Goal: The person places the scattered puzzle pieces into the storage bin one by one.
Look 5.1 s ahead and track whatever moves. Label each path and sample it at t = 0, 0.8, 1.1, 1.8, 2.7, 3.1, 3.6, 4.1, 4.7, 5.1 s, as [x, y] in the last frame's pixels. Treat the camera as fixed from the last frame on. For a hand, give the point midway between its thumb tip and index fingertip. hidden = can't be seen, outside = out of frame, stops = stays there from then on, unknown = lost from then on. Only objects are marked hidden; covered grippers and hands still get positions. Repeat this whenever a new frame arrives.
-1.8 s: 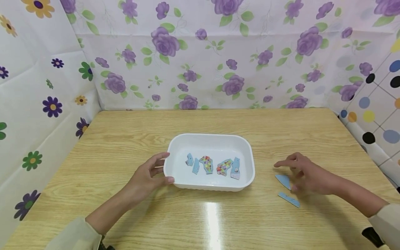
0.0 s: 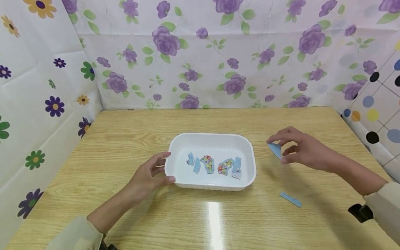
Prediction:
triangular blue puzzle piece: [276, 149] [232, 155] [218, 158] [193, 178] stops
right hand: [269, 150] [229, 156] [213, 161] [197, 163] [238, 150] [256, 156] [270, 172] [284, 196] stops

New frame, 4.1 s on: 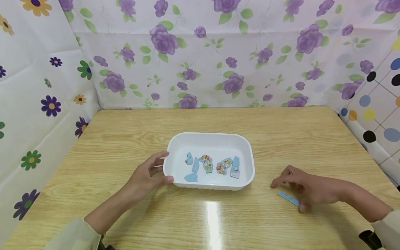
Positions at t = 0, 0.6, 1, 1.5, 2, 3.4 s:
long narrow blue puzzle piece: [289, 198] [289, 198] [288, 196] [288, 185] [285, 174] [218, 166]
right hand: [281, 195] [284, 198] [282, 196] [281, 184] [278, 172] [217, 168]

